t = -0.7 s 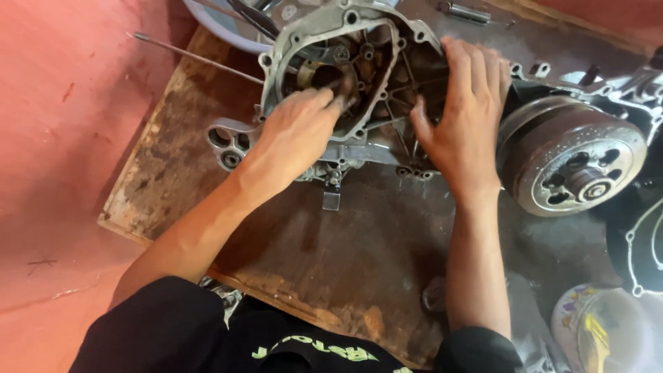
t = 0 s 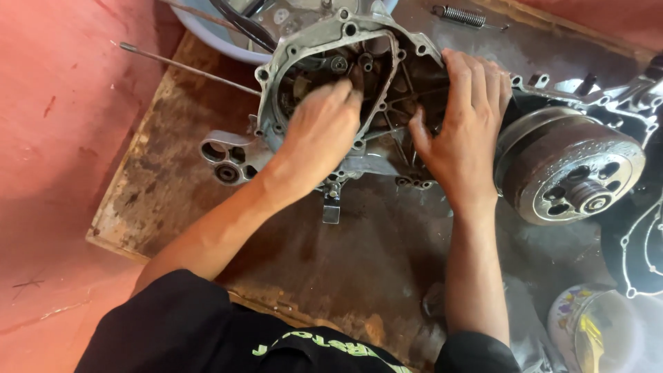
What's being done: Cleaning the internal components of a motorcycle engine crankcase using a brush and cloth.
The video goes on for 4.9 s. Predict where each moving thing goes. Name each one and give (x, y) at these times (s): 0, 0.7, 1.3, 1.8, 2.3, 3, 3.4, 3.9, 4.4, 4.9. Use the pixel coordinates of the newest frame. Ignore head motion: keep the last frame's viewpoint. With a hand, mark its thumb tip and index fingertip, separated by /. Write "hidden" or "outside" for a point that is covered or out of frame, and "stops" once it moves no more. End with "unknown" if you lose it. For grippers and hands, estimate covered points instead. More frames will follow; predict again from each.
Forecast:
small dirty cleaning cloth: (355, 80) (371, 74) (374, 105) (363, 129) (354, 130) (330, 109) (330, 111) (346, 132) (360, 138) (376, 144)
left hand: (341, 112)/(349, 97) (362, 111)/(372, 89) (361, 137)/(367, 110) (344, 144)/(363, 129) (333, 138)/(351, 133) (313, 114)/(325, 123) (325, 136)/(330, 132) (350, 179)/(338, 132) (337, 149)/(333, 141) (331, 141)/(333, 138)
right hand: (423, 111)/(448, 59) (427, 109)/(450, 57) (428, 113)/(448, 57) (433, 115)/(451, 58) (437, 113)/(452, 61) (437, 114)/(455, 60) (437, 114)/(454, 61) (433, 114)/(453, 63) stops

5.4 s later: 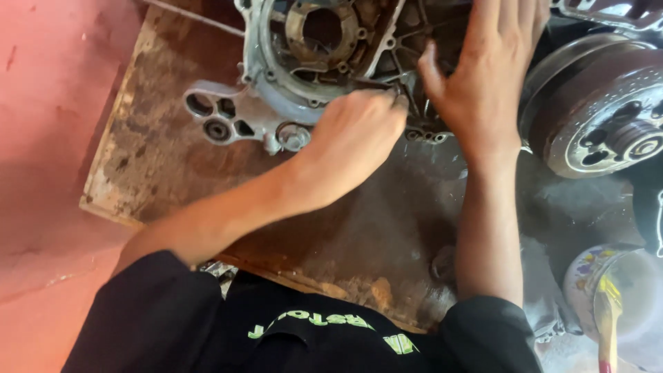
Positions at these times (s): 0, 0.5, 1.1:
small dirty cleaning cloth: (399, 97) (396, 101) (389, 127)
left hand: (387, 120)/(392, 113) (388, 156)/(390, 118) (356, 127)/(378, 122)

